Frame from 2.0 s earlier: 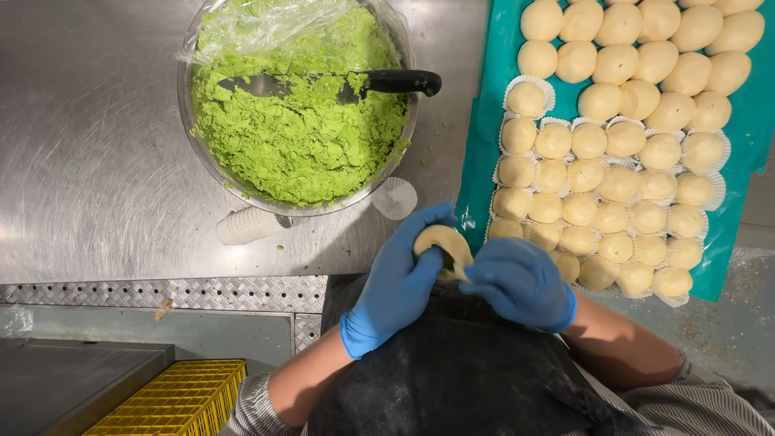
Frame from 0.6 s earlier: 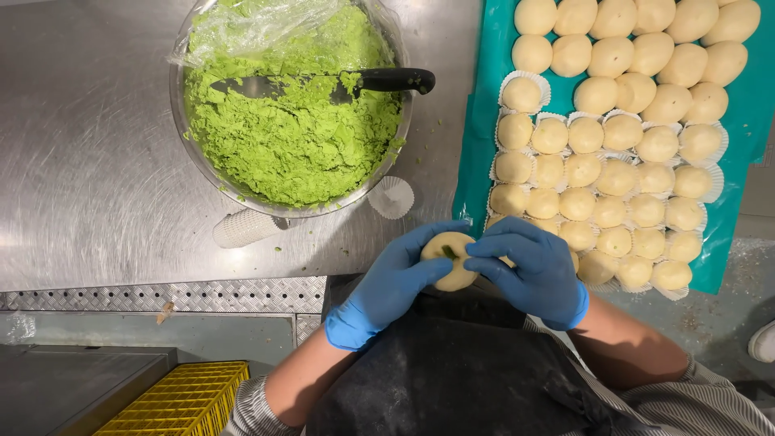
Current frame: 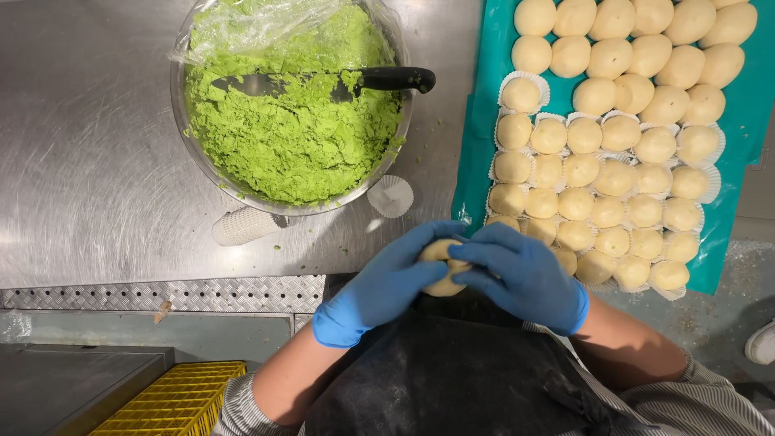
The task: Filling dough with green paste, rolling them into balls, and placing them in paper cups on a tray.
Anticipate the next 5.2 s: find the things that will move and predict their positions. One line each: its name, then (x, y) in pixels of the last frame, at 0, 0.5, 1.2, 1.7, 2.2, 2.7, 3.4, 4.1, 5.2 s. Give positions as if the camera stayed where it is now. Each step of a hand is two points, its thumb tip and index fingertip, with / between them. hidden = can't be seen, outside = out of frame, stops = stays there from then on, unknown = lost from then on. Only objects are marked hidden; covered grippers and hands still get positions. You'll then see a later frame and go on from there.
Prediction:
pale dough ball: (444, 268) (432, 280) (439, 303) (444, 292) (447, 283) (452, 279) (453, 224) hidden (458, 216)
white paper cup: (390, 196) (390, 196) (390, 196) (390, 196) (390, 196) (390, 196) (390, 196) (432, 198) (409, 207)
left hand: (441, 266)/(461, 231) (399, 246)/(455, 209) (376, 208)/(486, 207) (387, 218)/(494, 217) (425, 221)/(500, 239) (419, 219)/(495, 228) (418, 224)/(417, 203) (433, 242)/(430, 216) (391, 202)/(402, 186)
right hand: (458, 284)/(454, 255) (444, 305)/(452, 278) (444, 314)/(447, 298) (446, 298)/(455, 289) (445, 312)/(460, 290) (455, 298)/(463, 277) (448, 210)/(456, 211) (441, 199)/(442, 196) (457, 207)/(446, 188)

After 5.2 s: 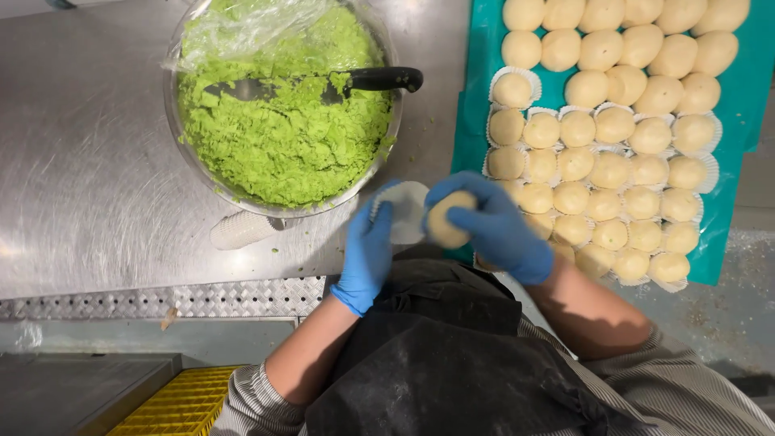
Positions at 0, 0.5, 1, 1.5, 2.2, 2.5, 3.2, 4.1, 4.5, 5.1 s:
pale dough ball: (452, 219) (466, 198) (443, 230) (444, 216) (564, 98) (553, 95) stops
white paper cup: (402, 211) (440, 211) (446, 195) (453, 212) (563, 95) (556, 94) stops
pale dough ball: (587, 90) (587, 90) (587, 90) (587, 90) (595, 90) (599, 91) (649, 86) (429, 241) (455, 234) (467, 246)
left hand: (385, 207)/(395, 190) (422, 211)/(448, 199) (412, 212)/(446, 204) (433, 211)/(444, 188) (440, 233)/(445, 209) (435, 230)/(446, 211) (435, 230)/(446, 212) (417, 223)/(428, 193) (441, 242)/(439, 202) (435, 250)/(446, 220)
right hand: (449, 210)/(438, 191) (473, 182)/(459, 173) (438, 228)/(444, 202) (465, 202)/(471, 162) (574, 96)/(579, 80) (596, 95)/(606, 72) (651, 89)/(674, 85) (486, 192)/(482, 161) (466, 236)/(471, 211) (468, 250)/(473, 218)

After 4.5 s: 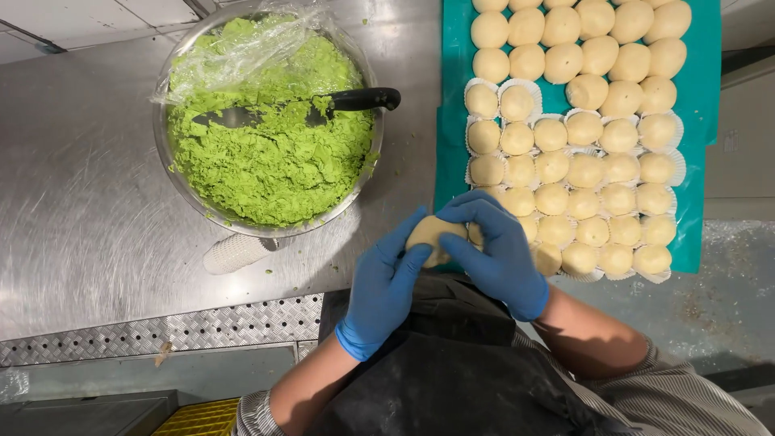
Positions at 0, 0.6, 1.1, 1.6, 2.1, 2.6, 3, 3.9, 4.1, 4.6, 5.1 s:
pale dough ball: (436, 240) (448, 251) (449, 265) (452, 261) (459, 250) (452, 257) (451, 252) (445, 259) (434, 264) (416, 279) (318, 293)
left hand: (422, 248)/(418, 210) (418, 256)/(426, 226) (425, 261)/(429, 236) (431, 268)/(428, 239) (439, 268)/(435, 250) (428, 265)/(424, 245) (428, 264)/(428, 245) (426, 260)/(422, 254) (419, 260)/(419, 253) (402, 263)/(375, 216) (309, 298)/(304, 247)
right hand: (446, 241)/(448, 217) (448, 254)/(451, 222) (447, 258)/(447, 240) (456, 253)/(451, 235) (464, 242)/(464, 234) (454, 258)/(460, 246) (460, 244)/(457, 237) (459, 243)/(455, 239) (449, 249)/(446, 241) (425, 271)/(421, 256) (324, 296)/(313, 277)

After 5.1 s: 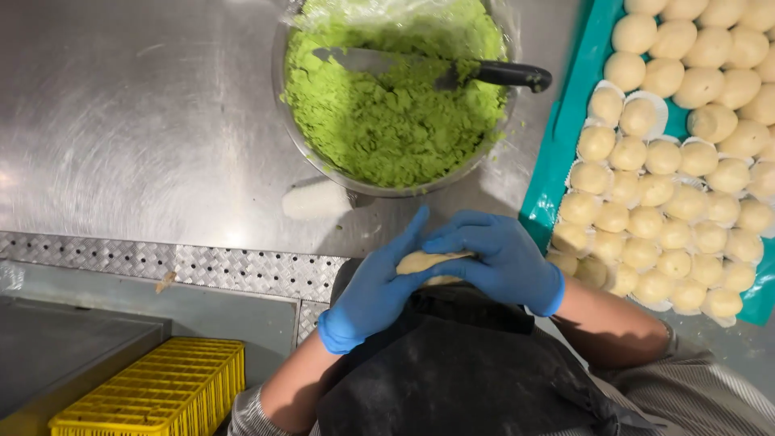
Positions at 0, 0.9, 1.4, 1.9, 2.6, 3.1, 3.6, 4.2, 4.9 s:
pale dough ball: (434, 266) (272, 235) (289, 237) (291, 245) (292, 241) (286, 240) (277, 248) (285, 245) (284, 240)
black-handled knife: (434, 69) (475, 113) (499, 140) (473, 139) (440, 137) (423, 92) stops
left hand: (427, 269)/(423, 215) (237, 224)/(276, 215) (257, 229)/(291, 222) (260, 235)/(292, 226) (259, 232)/(293, 221) (251, 233)/(287, 222) (244, 238)/(280, 226) (249, 235)/(286, 223) (251, 232)/(286, 222)

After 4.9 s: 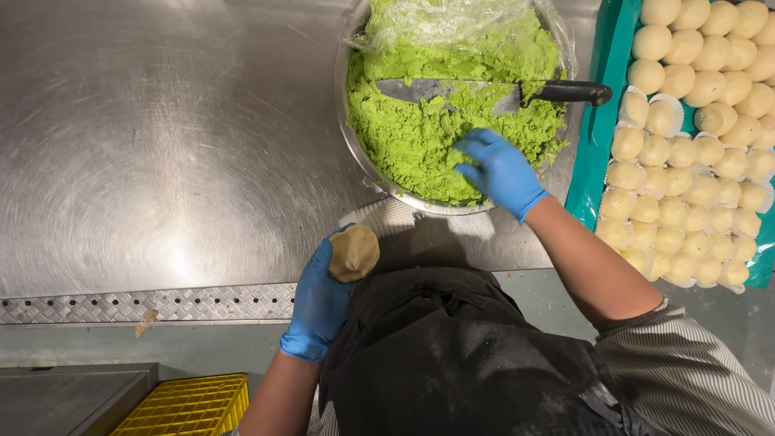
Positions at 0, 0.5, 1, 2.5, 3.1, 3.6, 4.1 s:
pale dough ball: (352, 252) (356, 253) (355, 254) (360, 252) (424, 220) (438, 222) (446, 221)
lump of green paste: hidden (504, 140) (513, 133) (508, 136) (477, 200) (442, 221) (444, 222)
left hand: (323, 247)/(348, 234) (325, 246)/(350, 232) (323, 247)/(348, 234) (339, 246)/(359, 231) (397, 210)/(421, 190) (412, 216)/(444, 189) (444, 227)/(445, 192)
right hand: (456, 172)/(454, 144) (508, 117)/(499, 116) (518, 98)/(505, 112) (523, 109)/(506, 118) (488, 201)/(472, 183) (445, 248)/(444, 211) (506, 260)/(519, 196)

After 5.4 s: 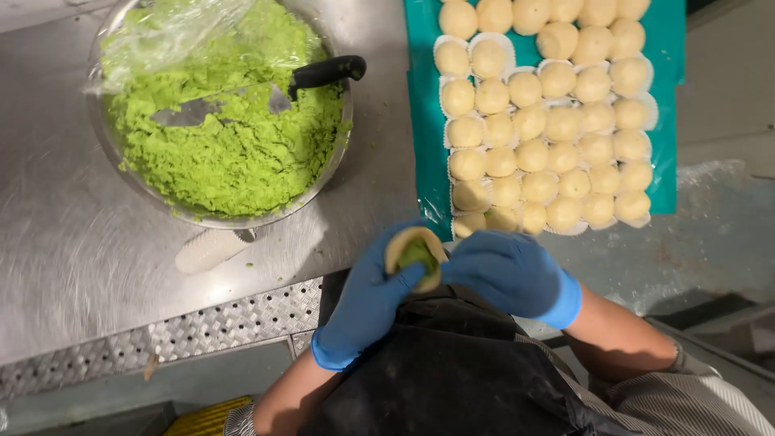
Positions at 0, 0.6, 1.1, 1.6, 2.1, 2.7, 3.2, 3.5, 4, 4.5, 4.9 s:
pale dough ball: (415, 259) (427, 252) (448, 262) (453, 254) (453, 236) (458, 264) (449, 241) (463, 262) (451, 241) (467, 259) (458, 273)
lump of green paste: (417, 257) (428, 252) (451, 262) (450, 268) (449, 235) (454, 268) (451, 238) (455, 242) (461, 249) (469, 257) hidden
left hand: (416, 264)/(416, 223) (436, 252)/(442, 220) (442, 255)/(461, 227) (459, 246)/(473, 217) (453, 245)/(471, 208) (459, 257)/(478, 231) (450, 238)/(464, 210) (464, 257)/(483, 235) (454, 246)/(468, 215) (463, 258)/(483, 230) (442, 232)/(471, 237)
right hand: (455, 271)/(451, 255) (460, 254)/(462, 237) (470, 249)/(471, 238) (479, 266)/(480, 244) (476, 242)/(476, 212) (474, 272)/(472, 242) (470, 253)/(484, 241) (472, 276)/(472, 246) (473, 255)/(479, 239) (478, 274)/(484, 248) (469, 299)/(482, 276)

